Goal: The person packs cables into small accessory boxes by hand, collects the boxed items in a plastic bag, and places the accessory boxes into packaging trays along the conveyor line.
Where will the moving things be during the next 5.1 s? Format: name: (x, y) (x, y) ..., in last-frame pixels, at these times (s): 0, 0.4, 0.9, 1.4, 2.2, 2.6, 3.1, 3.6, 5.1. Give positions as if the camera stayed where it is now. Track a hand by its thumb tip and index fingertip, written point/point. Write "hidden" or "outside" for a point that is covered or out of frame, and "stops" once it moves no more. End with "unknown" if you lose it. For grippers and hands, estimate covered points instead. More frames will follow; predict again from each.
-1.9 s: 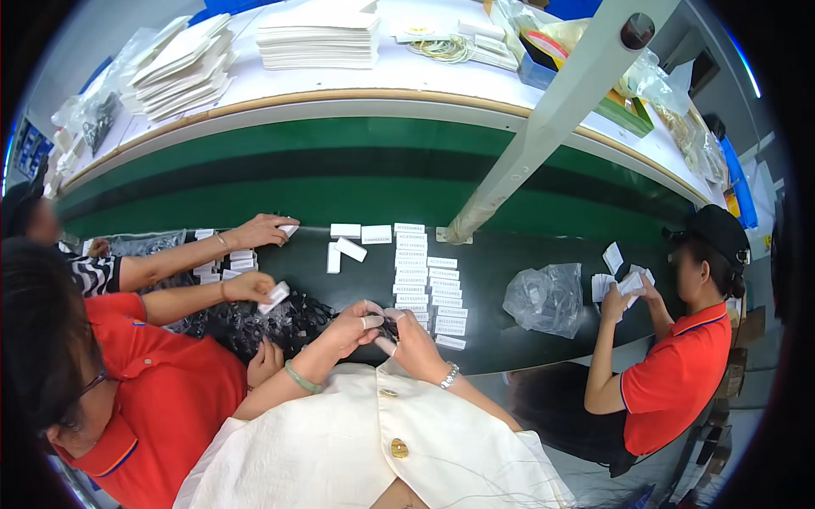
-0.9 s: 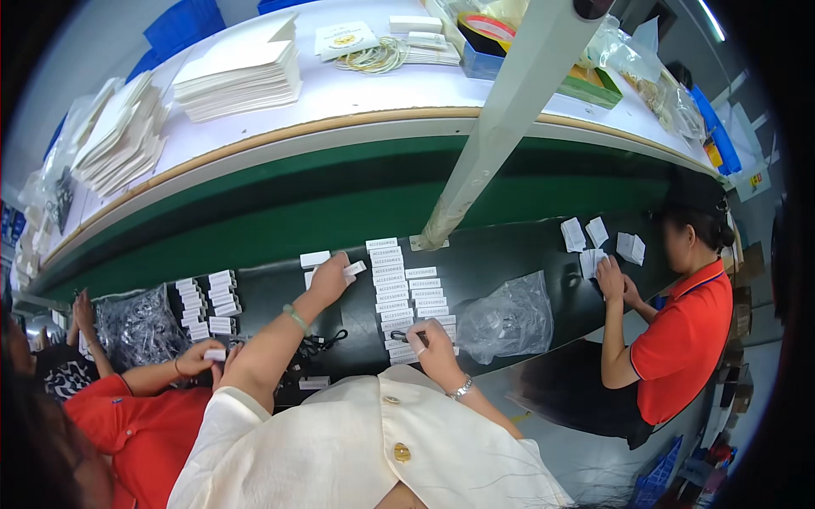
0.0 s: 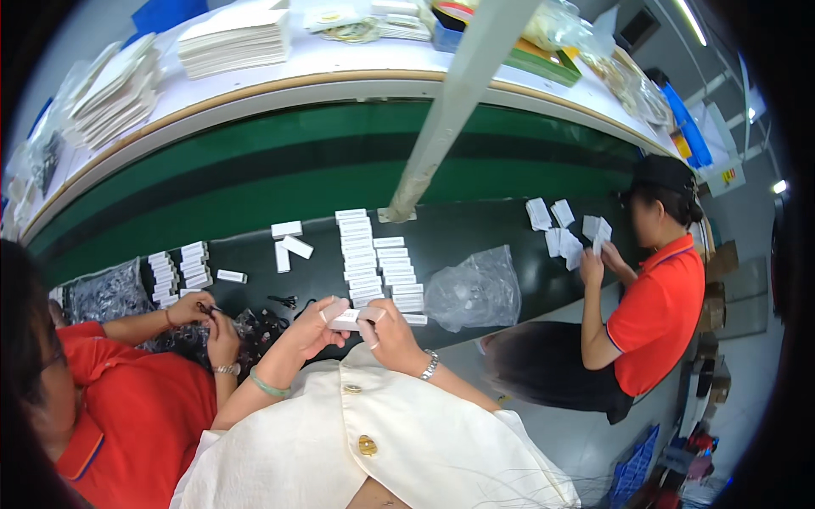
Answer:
small white accessory box: (349, 319) (360, 315) (322, 282) stops
small white accessory box: (297, 247) (297, 247) (297, 247) (297, 247) (297, 247) (297, 247) (297, 247) (296, 247) (332, 326)
coiled black cable: (306, 308) (306, 308) (305, 310) (303, 312) (298, 308) (307, 314) (328, 323) (371, 315) (367, 323)
small clear pouch with black part: hidden hidden hidden hidden (243, 308) (296, 317) (321, 322) hidden hidden
left hand: (346, 302)/(349, 312) (354, 299)/(360, 306) (324, 292)/(318, 284) (277, 300)/(273, 291) (246, 312)/(238, 307) (305, 324)/(305, 312) (323, 313)/(323, 312) (304, 260)/(307, 249) (329, 316)/(340, 315)
right hand: (361, 325)/(364, 315) (349, 330)/(370, 280) (369, 308)/(378, 284) (314, 319)/(313, 310) (303, 314)/(302, 305) (312, 322)/(309, 315) (331, 329)/(327, 312) (378, 320)/(381, 314) (362, 327)/(362, 319)

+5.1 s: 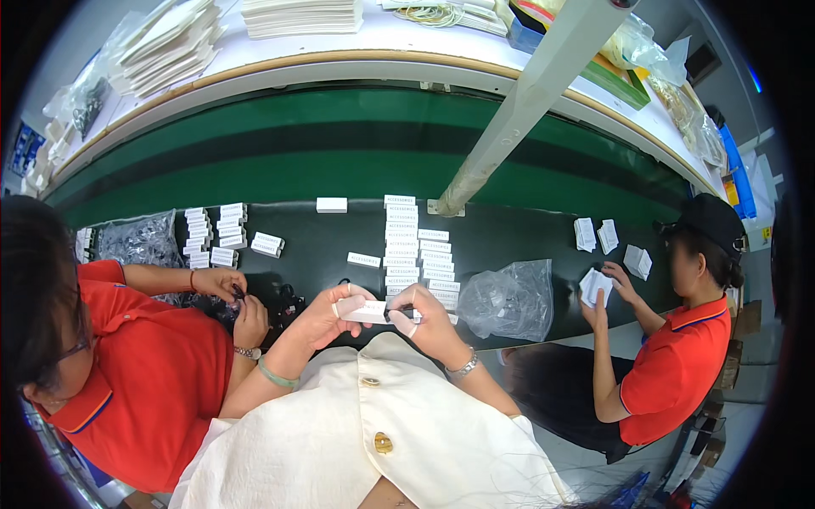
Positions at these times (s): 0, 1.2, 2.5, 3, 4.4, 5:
small white accessory box: (363, 310) (374, 285) (359, 267) stops
small white accessory box: (307, 329) (307, 329) (307, 329) (305, 321) (304, 269) (304, 269)
coiled black cable: hidden hidden (340, 290) (339, 295) (370, 302) (399, 308)
left hand: (362, 299)/(372, 300) (378, 286)/(379, 284) (295, 343)/(288, 327) (310, 336)/(301, 330) (263, 303)/(260, 291) (224, 268)/(216, 272)
right hand: (393, 317)/(394, 309) (390, 285)/(396, 262) (328, 312)/(321, 306) (347, 297)/(340, 290) (358, 307)/(359, 296) (387, 311)/(390, 303)

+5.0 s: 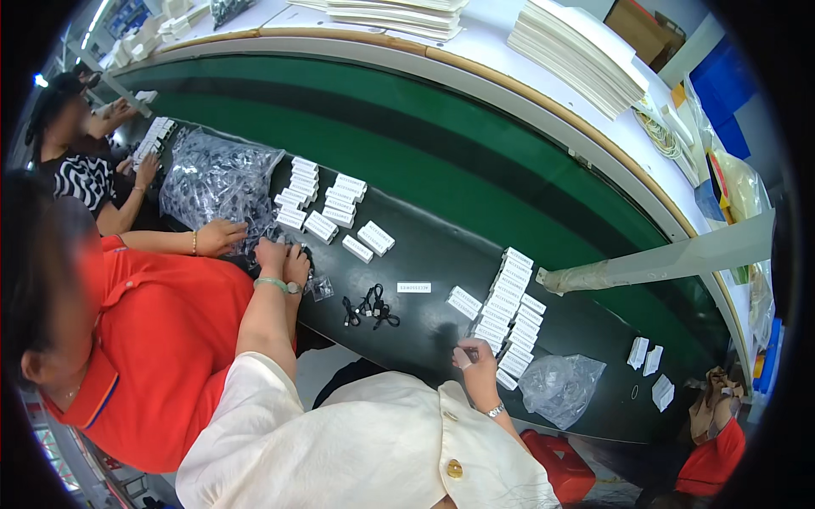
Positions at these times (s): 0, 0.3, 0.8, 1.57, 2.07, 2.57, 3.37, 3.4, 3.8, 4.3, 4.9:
small white accessory box: (467, 299) (467, 299) (467, 299) (467, 299) (467, 299) (467, 299) (467, 299) (467, 299) (467, 299) (467, 299) (448, 258)
small white accessory box: (462, 307) (462, 307) (462, 307) (462, 307) (462, 307) (462, 307) (462, 307) (462, 307) (462, 307) (462, 307) (445, 267)
small white accessory box: (414, 288) (414, 288) (414, 288) (414, 288) (414, 288) (410, 285) (450, 366) (454, 366) (451, 358) (443, 311) (439, 274)
coiled black cable: (469, 352) (455, 341) (434, 312) (434, 336) (447, 347) (462, 349) hidden hidden hidden hidden hidden
small clear pouch with black part: hidden (246, 238) (402, 293) (426, 335) (435, 347) (448, 346) hidden hidden hidden hidden hidden
left hand: (286, 235)/(274, 234) (255, 230)/(250, 235) (391, 299)/(390, 295) (423, 336)/(427, 329) (417, 327)/(419, 320) (406, 289)/(406, 279) (442, 344)/(450, 351) (445, 346)/(453, 352) (441, 365)/(443, 344) (433, 320)/(442, 301) (431, 279)/(442, 247)
right hand: (457, 351)/(461, 345) (445, 344)/(447, 337) (434, 313)/(433, 306) (431, 344)/(438, 335) (445, 353)/(449, 349) (456, 348)/(460, 346) (454, 362)/(468, 346) (451, 362)/(468, 340) (452, 357)/(466, 324) (491, 360)/(499, 347) (485, 377)/(490, 369)

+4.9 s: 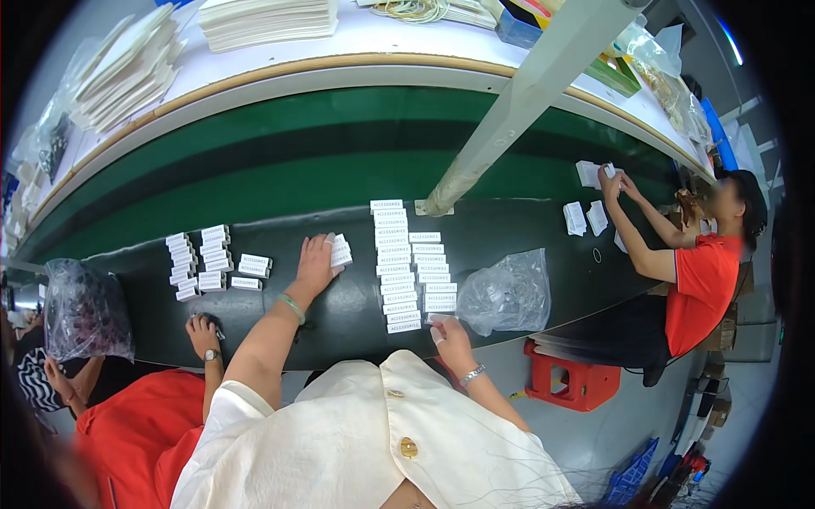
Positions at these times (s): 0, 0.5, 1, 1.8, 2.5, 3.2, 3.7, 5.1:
small white accessory box: (337, 242) (347, 215) stops
small white accessory box: (340, 251) (348, 227) stops
small white accessory box: (341, 260) (348, 238) (348, 238) (348, 238) (348, 238) (348, 238) (348, 238) hidden
clear plastic bag: (504, 294) (504, 294) (504, 294) (504, 294) (519, 290) (499, 253) (409, 221) (439, 304)
left hand: (340, 268)/(333, 235) (376, 279)/(370, 238) (409, 327)/(412, 291) (427, 258)/(430, 231) (470, 297)/(488, 280) (461, 270)/(467, 277) (289, 235)/(234, 178) (378, 296)/(387, 279)
right hand: (435, 330)/(435, 320) (434, 325)/(435, 318) (441, 321)/(444, 314) (440, 323)/(434, 324) (483, 332)/(499, 324) (512, 291)/(524, 276) (475, 248)/(477, 238) (512, 299)/(513, 285)

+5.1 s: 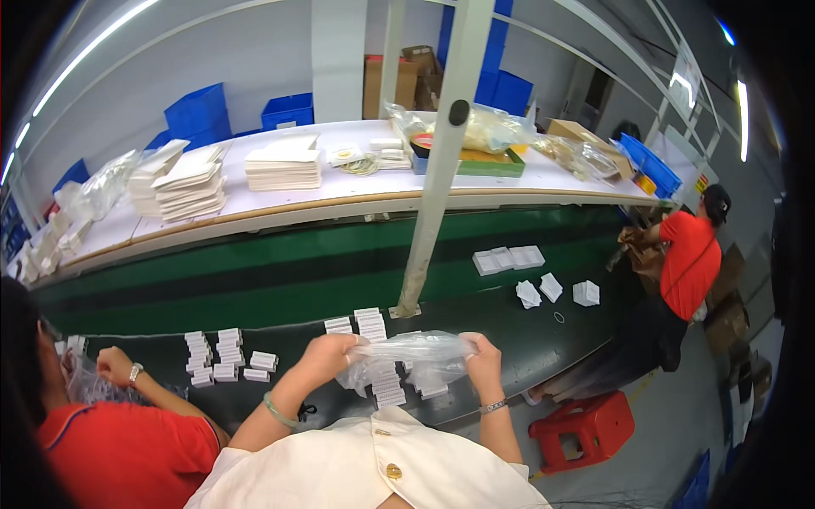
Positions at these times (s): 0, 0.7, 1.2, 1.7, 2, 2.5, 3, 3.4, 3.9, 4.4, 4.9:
clear plastic bag: (405, 359) (387, 351) (375, 343) (339, 349) (340, 348) (354, 334) (342, 341) (356, 315) (373, 328) (370, 346) (376, 334)
left hand: (358, 354)/(364, 343) (307, 322)/(301, 298) (294, 300)/(294, 301) (297, 294)/(307, 296) (267, 304)/(292, 308) (266, 324)/(265, 312) (286, 340)/(292, 332) (293, 321)/(320, 313) (334, 354)/(328, 304) (326, 325)/(320, 323) (344, 331)/(353, 328)
right hand: (464, 349)/(462, 338) (464, 344)/(470, 313) (483, 349)/(484, 341) (416, 344)/(417, 341) (402, 341)/(395, 343) (445, 329)/(445, 330) (377, 335)/(377, 299) (394, 321)/(391, 320) (414, 331)/(421, 316) (402, 353)/(425, 314) (418, 324)/(427, 309)

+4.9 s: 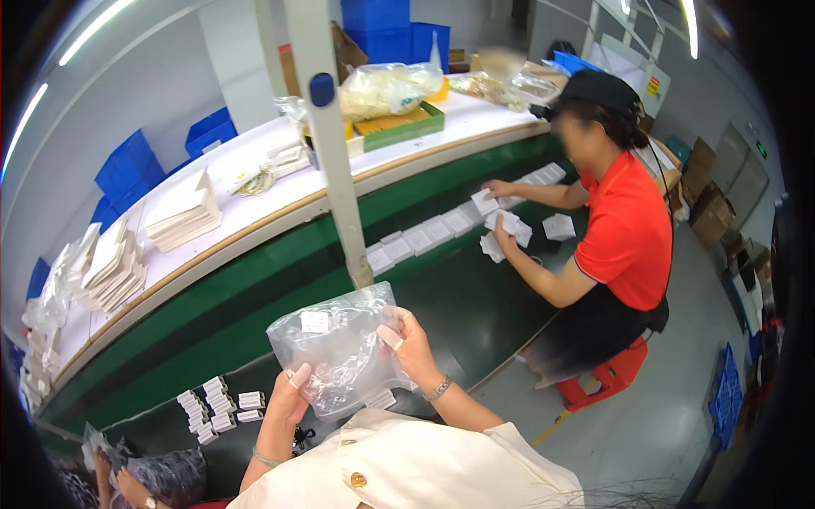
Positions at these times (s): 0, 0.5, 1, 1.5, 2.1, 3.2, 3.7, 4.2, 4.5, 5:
clear plastic bag: (340, 350) (327, 339) (322, 343) (323, 356) (346, 375) (310, 355) (225, 191) (258, 150) (233, 171) (233, 171)
left hand: (302, 363)/(315, 351) (302, 349)/(313, 341) (301, 347)/(313, 341) (318, 369)/(322, 366) (299, 382)/(303, 364) (267, 362)/(269, 348) (219, 377)/(226, 362) (240, 405)/(244, 395) (263, 400)/(267, 392) (290, 411)/(293, 407)
right hand: (379, 331)/(385, 310) (337, 396)/(320, 338) (348, 390)/(339, 327) (350, 375)/(348, 357) (377, 370)/(370, 361) (367, 361)/(362, 344) (306, 236)/(296, 206) (254, 191)/(243, 172) (242, 323)/(196, 219) (370, 345)/(298, 275)

